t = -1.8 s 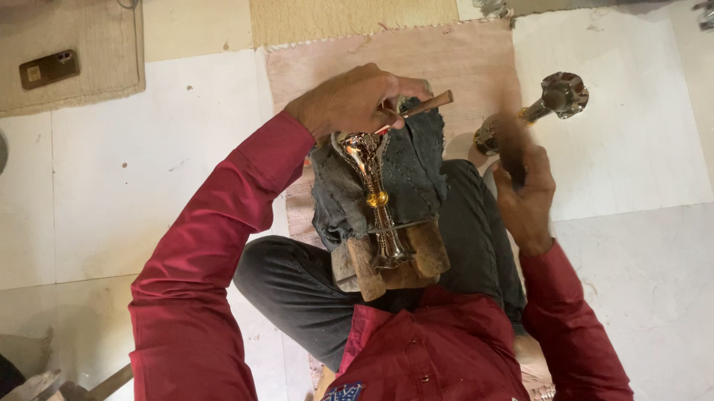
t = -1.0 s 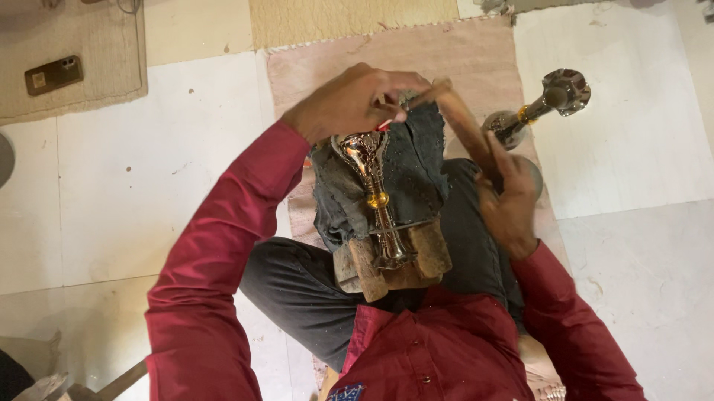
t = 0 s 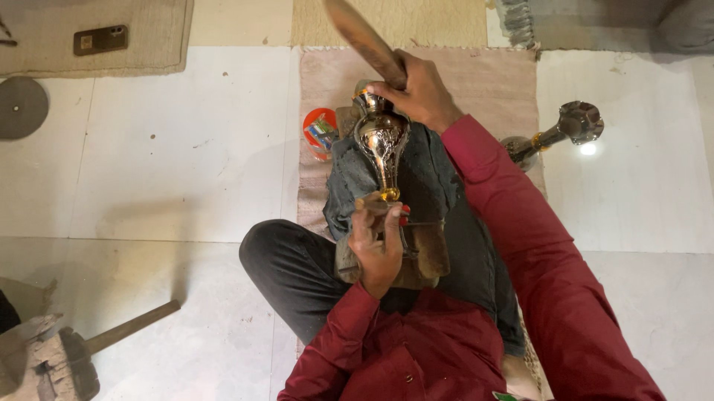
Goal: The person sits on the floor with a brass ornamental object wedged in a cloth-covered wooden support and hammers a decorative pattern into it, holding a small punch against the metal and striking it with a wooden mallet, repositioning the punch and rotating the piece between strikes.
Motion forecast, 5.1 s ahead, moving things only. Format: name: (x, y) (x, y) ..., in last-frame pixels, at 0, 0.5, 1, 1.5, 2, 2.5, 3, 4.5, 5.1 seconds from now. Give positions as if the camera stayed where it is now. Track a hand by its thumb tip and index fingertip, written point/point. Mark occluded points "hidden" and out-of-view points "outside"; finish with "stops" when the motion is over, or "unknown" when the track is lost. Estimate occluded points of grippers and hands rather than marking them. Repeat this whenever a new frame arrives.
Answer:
wooden mallet stick: (374, 50) (355, 64) (434, 102) (460, 102) (487, 99) (459, 110) (464, 105) (475, 100) (485, 102)
small metal punch: (377, 207) (359, 205) (365, 129) (369, 137) (366, 161) (364, 162) (365, 157) (360, 152) (361, 148)
left hand: (396, 208)/(388, 200) (382, 213)/(361, 193) (382, 137)/(368, 120) (377, 134)/(367, 119) (372, 141)/(361, 130) (367, 146)/(361, 139) (373, 140)/(366, 132) (374, 139)/(369, 125) (379, 135)/(372, 128)
right hand: (347, 82)/(370, 61) (341, 85)/(372, 67) (461, 142)/(456, 88) (485, 135)/(456, 91) (498, 118)/(446, 98) (494, 117)/(447, 96) (492, 120)/(450, 95) (496, 121)/(466, 85) (508, 119)/(477, 88)

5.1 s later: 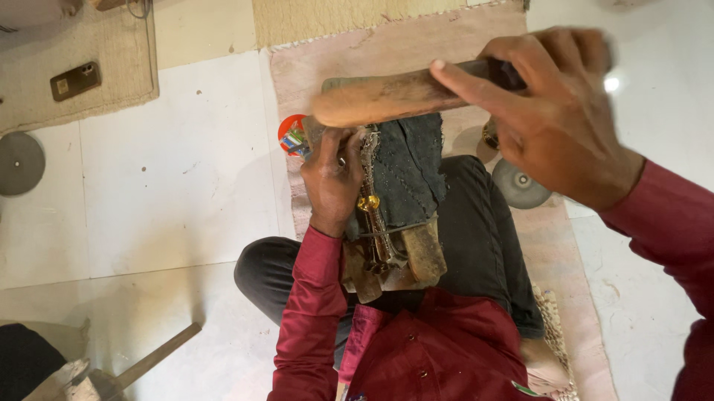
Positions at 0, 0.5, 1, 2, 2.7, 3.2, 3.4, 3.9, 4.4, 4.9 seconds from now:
wooden mallet stick: (457, 84) (446, 76) (464, 90) (438, 118) (465, 108) (462, 117) (462, 112) (464, 117) (491, 111) (460, 121)
small metal punch: (341, 150) (348, 132) (344, 144) (366, 129) (365, 126) (362, 135) (369, 129) (365, 133) (374, 124) (368, 127)
left hand: (358, 133)/(348, 127) (359, 135)/(345, 114) (360, 132)/(354, 118) (365, 142)/(364, 115) (365, 139)/(362, 118) (367, 142)/(367, 125) (368, 142)/(366, 116) (367, 141)/(367, 116) (368, 141)/(370, 116) (371, 138)/(372, 112)
right hand: (487, 96)/(444, 72) (494, 96)/(455, 69) (489, 104)/(454, 76) (477, 141)/(450, 109) (489, 133)/(485, 85) (487, 137)/(475, 102) (488, 137)/(475, 103) (495, 139)/(483, 99) (498, 141)/(495, 97) (498, 141)/(492, 102)

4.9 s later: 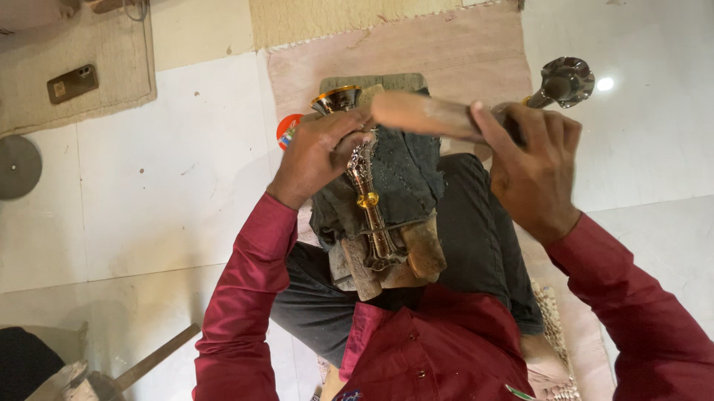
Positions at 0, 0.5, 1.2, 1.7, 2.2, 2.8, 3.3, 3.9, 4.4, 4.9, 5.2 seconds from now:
wooden mallet stick: (457, 120) (525, 169) (520, 162) (555, 131) (477, 14) (439, 120) (446, 103) (451, 111) (435, 126) (443, 118) (460, 113)
small metal punch: (366, 127) (346, 120) (346, 119) (348, 113) (351, 112) (375, 140) (370, 141) (371, 139) (368, 146) (372, 139) (377, 135)
left hand: (369, 138)/(371, 112) (360, 138)/(353, 104) (361, 135)/(349, 103) (364, 131)/(351, 101) (370, 131)/(355, 94) (375, 153)/(375, 127) stops
right hand: (496, 139)/(489, 101) (500, 170)/(526, 169) (509, 175)/(554, 143) (526, 147)/(546, 139) outside (463, 157)/(457, 105) (476, 143)/(472, 93) (473, 149)/(459, 104) (481, 144)/(462, 105) (476, 146)/(470, 103) (475, 151)/(460, 109)

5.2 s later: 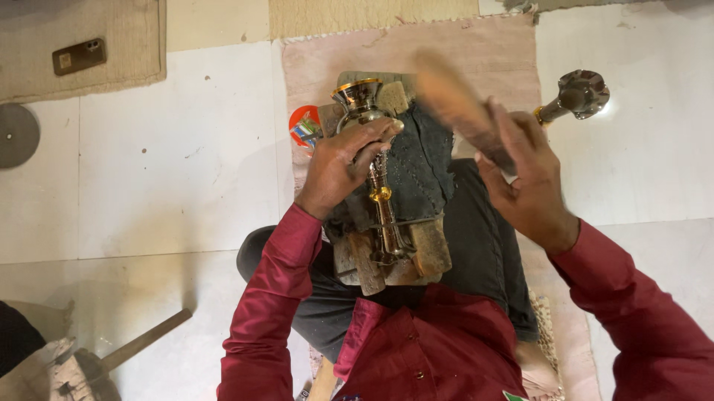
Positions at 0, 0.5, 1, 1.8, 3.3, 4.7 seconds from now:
wooden mallet stick: (474, 117) (451, 126) (459, 116) (424, 106) (430, 95) (429, 92)
small metal punch: (389, 133) (383, 140) (354, 149) (355, 151) (361, 140) (359, 153)
left hand: (382, 148)/(385, 124) (383, 147)/(386, 123) (369, 156)/(354, 140) (371, 154)/(357, 142) (375, 150)/(365, 145) (377, 155)/(360, 140)
right hand: (484, 156)/(476, 112) (493, 153)/(488, 105) (492, 132)/(450, 105) (480, 122)/(422, 95) (489, 112)/(437, 90) (472, 106)/(417, 76)

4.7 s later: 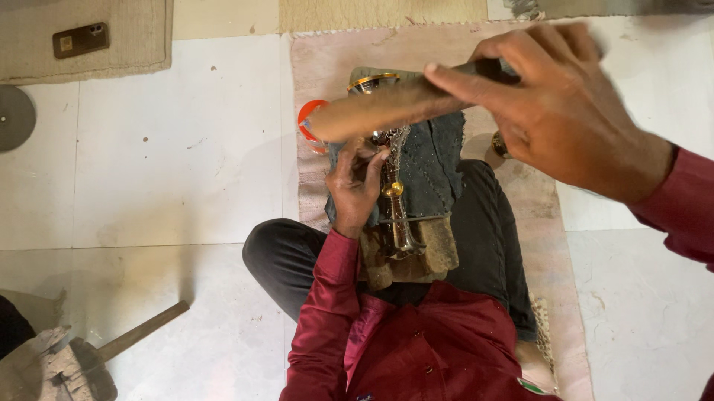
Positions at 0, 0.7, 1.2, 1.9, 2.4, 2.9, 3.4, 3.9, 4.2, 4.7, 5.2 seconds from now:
wooden mallet stick: (446, 89) (447, 95) (475, 90) (474, 89) (492, 106) (458, 137) (503, 113) (511, 107) (490, 127) (513, 116) (513, 123)
small metal punch: (366, 149) (367, 148) (368, 149) (367, 147) (371, 142) (407, 131) (412, 128) stops
left hand: (384, 153)/(367, 137) (382, 153)/(369, 138) (383, 151)/(370, 131) (383, 151)/(370, 127) (382, 149)/(368, 126) (403, 153)/(407, 120) (398, 151)/(409, 115) (401, 149)/(413, 118) (402, 151)/(413, 118) stops
right hand: (487, 105)/(436, 73) (495, 107)/(446, 80) (506, 99)/(455, 77) (504, 106)/(454, 82) (507, 128)/(478, 91) (472, 176)/(474, 134) (503, 155)/(506, 107) (508, 157)/(512, 107) (508, 157)/(515, 111) (509, 156)/(519, 107) (511, 157)/(514, 120)

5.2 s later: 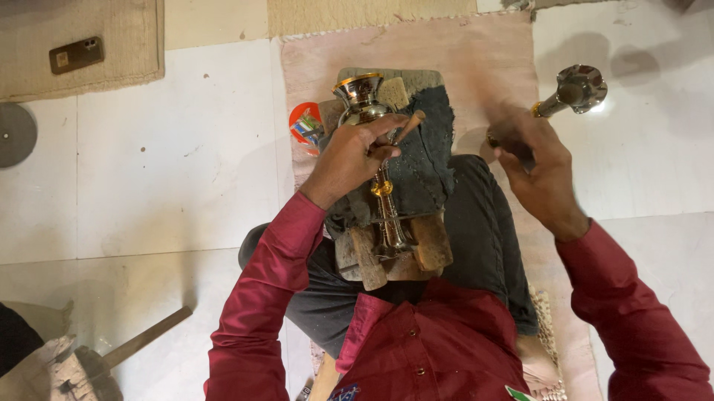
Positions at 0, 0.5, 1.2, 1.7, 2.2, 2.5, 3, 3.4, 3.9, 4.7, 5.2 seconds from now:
wooden mallet stick: (504, 117) (464, 136) (480, 83) (479, 105) (475, 94) (483, 90) (488, 104) (494, 97) (471, 111) (422, 82) (449, 82)
small metal punch: (407, 128) (391, 131) (381, 134) (386, 134) (389, 131) (390, 133) (391, 136) (392, 134) (362, 146) stops
left hand: (399, 152)/(407, 117) (390, 154)/(392, 121) (383, 155)/(383, 119) (384, 154)/(385, 118) (388, 153)/(388, 120) (387, 153)/(389, 118) (386, 154)/(393, 118) (390, 153)/(394, 118) (379, 151)/(370, 133) (379, 148)/(363, 119) (379, 148)/(359, 111)
right hand: (504, 150)/(504, 113) (495, 168)/(482, 125) (505, 124)/(485, 79) (511, 120)/(490, 80) (504, 121)/(492, 75) (510, 118)/(489, 84) (519, 121)/(499, 80) (516, 121)/(502, 86) (491, 139)/(467, 98) (480, 104)/(417, 71) (475, 99)/(419, 69)

